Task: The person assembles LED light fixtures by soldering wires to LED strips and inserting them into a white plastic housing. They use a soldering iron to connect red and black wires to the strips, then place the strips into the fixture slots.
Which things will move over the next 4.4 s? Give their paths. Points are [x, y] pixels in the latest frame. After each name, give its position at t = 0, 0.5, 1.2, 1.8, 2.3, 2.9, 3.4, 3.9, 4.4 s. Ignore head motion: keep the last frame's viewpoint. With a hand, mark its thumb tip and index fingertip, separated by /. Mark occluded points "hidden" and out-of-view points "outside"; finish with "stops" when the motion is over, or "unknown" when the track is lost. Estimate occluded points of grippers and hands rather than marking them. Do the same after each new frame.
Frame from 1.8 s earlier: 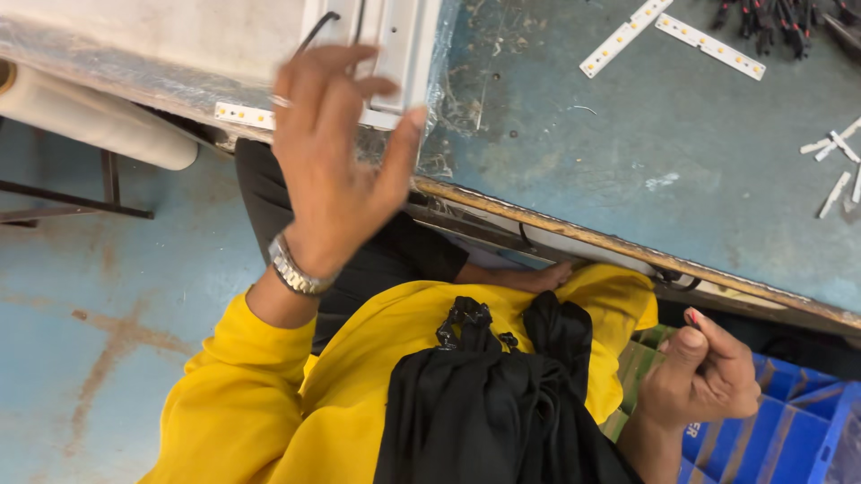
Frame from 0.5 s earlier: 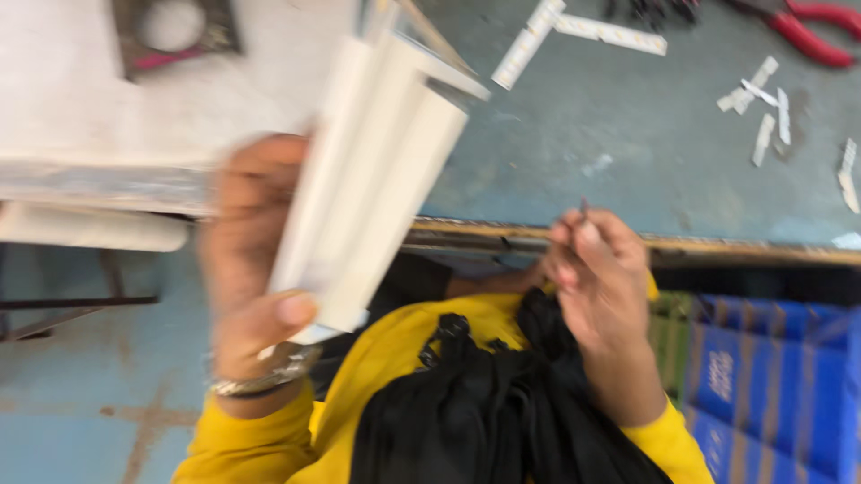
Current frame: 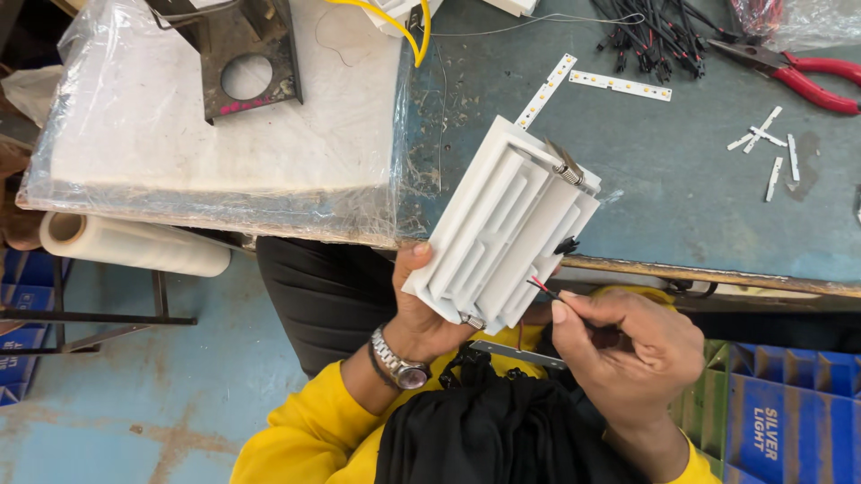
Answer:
white plastic light housing: [500, 226] [514, 242] [514, 265] [501, 269] [494, 268] [480, 273] [481, 279] [486, 276] [463, 249]
black-sleeved red and black wire: [552, 293] [554, 272] [554, 294] [530, 287] [514, 279] [506, 292] [502, 296] [515, 301] [502, 265]
left hand: [423, 243]/[500, 222] [448, 269]/[504, 242] [460, 299]/[501, 250] [449, 305]/[485, 249] [436, 293]/[488, 271] [435, 301]/[473, 261] [439, 306]/[472, 267] [444, 301]/[495, 283] [428, 284]/[481, 242]
right hand: [562, 298]/[578, 291] [554, 276]/[575, 273] [550, 299]/[566, 301] [530, 297]/[548, 310] [510, 290]/[536, 302] [519, 303]/[528, 293] [507, 305]/[520, 284] [503, 295]/[514, 275] [514, 276]/[515, 262]

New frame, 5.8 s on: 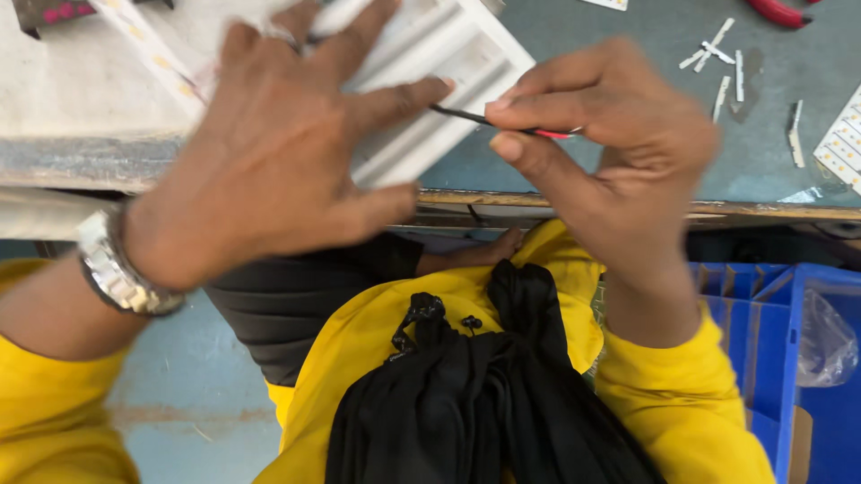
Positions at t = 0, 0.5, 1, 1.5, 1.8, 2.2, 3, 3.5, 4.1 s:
white plastic light housing: [424, 81] [341, 20] outside outside outside outside [244, 9] outside outside
black-sleeved red and black wire: [484, 120] [388, 83] [365, 52] [382, 88] [385, 89] [366, 65] [352, 65] [346, 48] [337, 52]
LED strip with soldered wire: [145, 47] outside outside outside outside outside outside outside outside
left hand: [402, 192]/[431, 82] [315, 114]/[355, 31] [383, 120]/[395, 64] [391, 108]/[394, 94] [393, 105]/[394, 94] [407, 111]/[411, 96] [390, 108]/[389, 112] [373, 98]/[370, 106] [364, 99]/[361, 108]
right hand: [490, 136]/[500, 116] [418, 110]/[412, 87] [417, 113]/[424, 109] [429, 124]/[435, 101] [434, 116]/[440, 96] [437, 99]/[443, 91] outside outside outside

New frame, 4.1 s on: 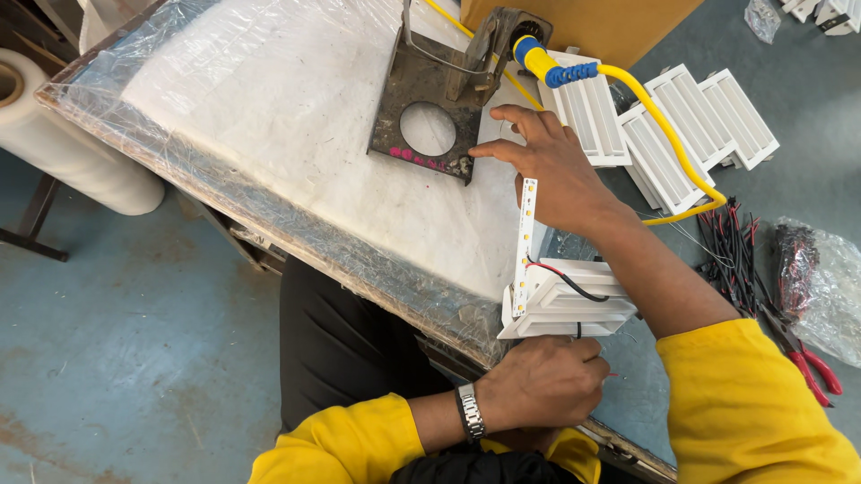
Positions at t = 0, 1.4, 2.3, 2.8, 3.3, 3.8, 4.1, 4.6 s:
white plastic light housing: [570, 298] [576, 334] [562, 330] [557, 301] stops
black-sleeved red and black wire: [580, 333] [570, 366] [568, 367] [580, 355] [573, 349] [573, 349] [572, 349] [578, 351]
LED strip with soldered wire: [525, 249] [487, 268] [473, 267] [486, 244] [489, 237] stops
left hand: [593, 386]/[580, 384] [596, 404]/[597, 393] [593, 404]/[585, 399] [596, 401]/[586, 392] [597, 399]/[582, 394] [595, 396]/[581, 391] stops
right hand: [525, 183]/[475, 157] [602, 436]/[633, 402] [592, 427]/[652, 410] [584, 430]/[612, 398] [588, 420]/[605, 390] [588, 413]/[604, 387] [586, 411]/[600, 385] [594, 419]/[612, 387]

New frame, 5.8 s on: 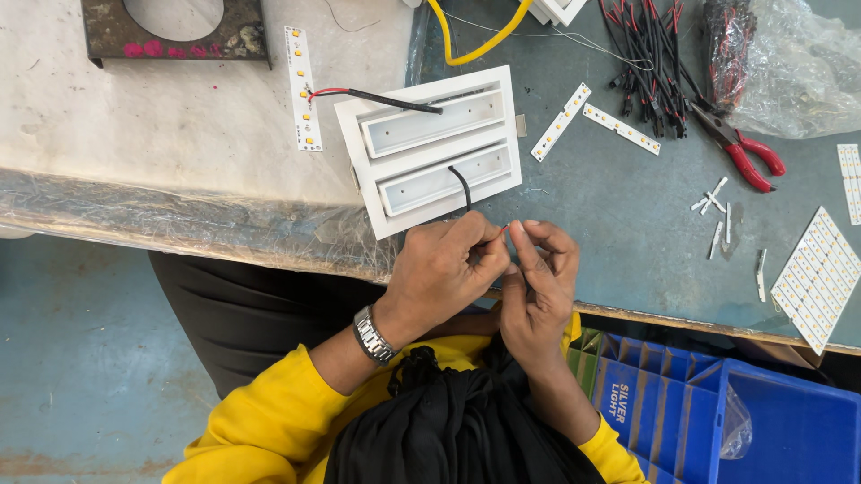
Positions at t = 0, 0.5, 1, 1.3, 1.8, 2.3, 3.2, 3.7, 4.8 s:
white plastic light housing: [429, 149] [429, 149] [429, 149] [429, 149] [437, 143] [437, 123] [441, 112] [434, 113] [417, 142]
black-sleeved red and black wire: [468, 199] [466, 198] [466, 196] [468, 195] [471, 191] [474, 176] [483, 159] [478, 160] [460, 197]
LED strip with soldered wire: [303, 89] [303, 89] [303, 89] [303, 89] [306, 83] [309, 62] [316, 50] [306, 53] [280, 97]
left hand: [503, 238]/[484, 246] [502, 235]/[482, 244] [501, 234]/[481, 240] [504, 233]/[482, 241] [506, 230]/[490, 232] [500, 230]/[489, 226] [507, 221]/[493, 219] [504, 222]/[488, 221] [495, 250]/[476, 246]
right hand: [511, 265]/[511, 226] [512, 265]/[515, 227] [513, 263]/[515, 225] [514, 262]/[516, 224] [556, 205]/[555, 149] outside [361, 10]/outside [354, 26]/outside [625, 154]/[615, 134]

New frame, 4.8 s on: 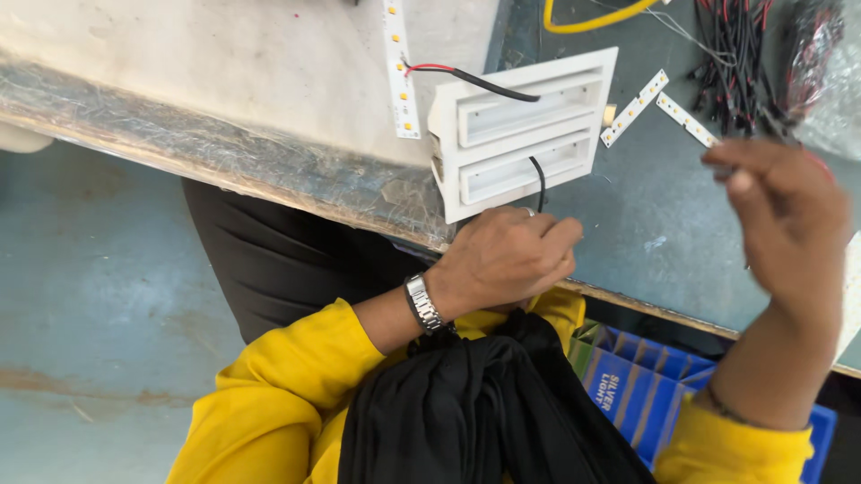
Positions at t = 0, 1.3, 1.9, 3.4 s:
white plastic light housing: [522, 132] [518, 171] stops
black-sleeved red and black wire: [542, 191] [552, 226] stops
LED strip with soldered wire: [400, 67] [405, 136] stops
white LED strip: [635, 108] [626, 265] [625, 264] [569, 268]
white LED strip: [689, 122] [707, 207] stops
left hand: [569, 249]/[552, 242] [564, 285]/[559, 284] [563, 290]/[562, 287] [557, 295]/[559, 290]
right hand: [726, 172]/[718, 149] [639, 269]/[673, 226] [603, 290]/[678, 252] [591, 325]/[587, 307]

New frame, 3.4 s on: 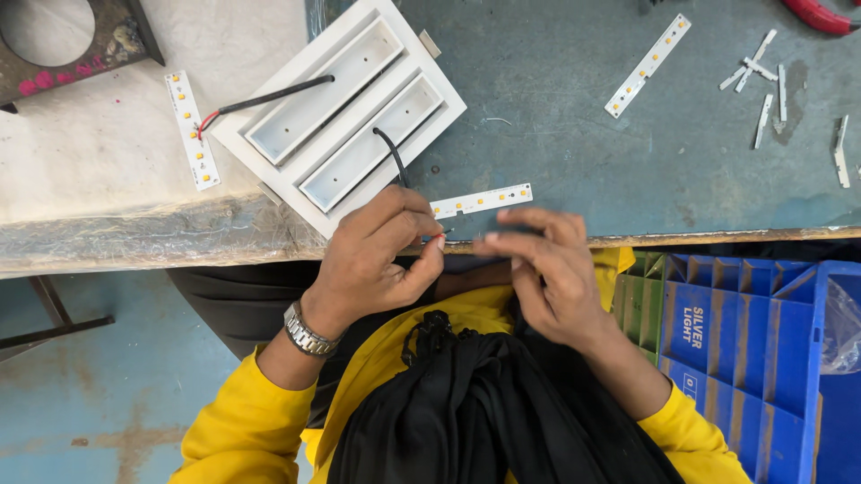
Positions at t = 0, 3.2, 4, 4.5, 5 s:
yellow and blue soldering iron: hidden outside [706, 57] [700, 54] [732, 53]
right hand: [524, 256]/[496, 238] outside [766, 25]/[741, 33] [755, 25]/[735, 41] [829, 19]/[800, 29]

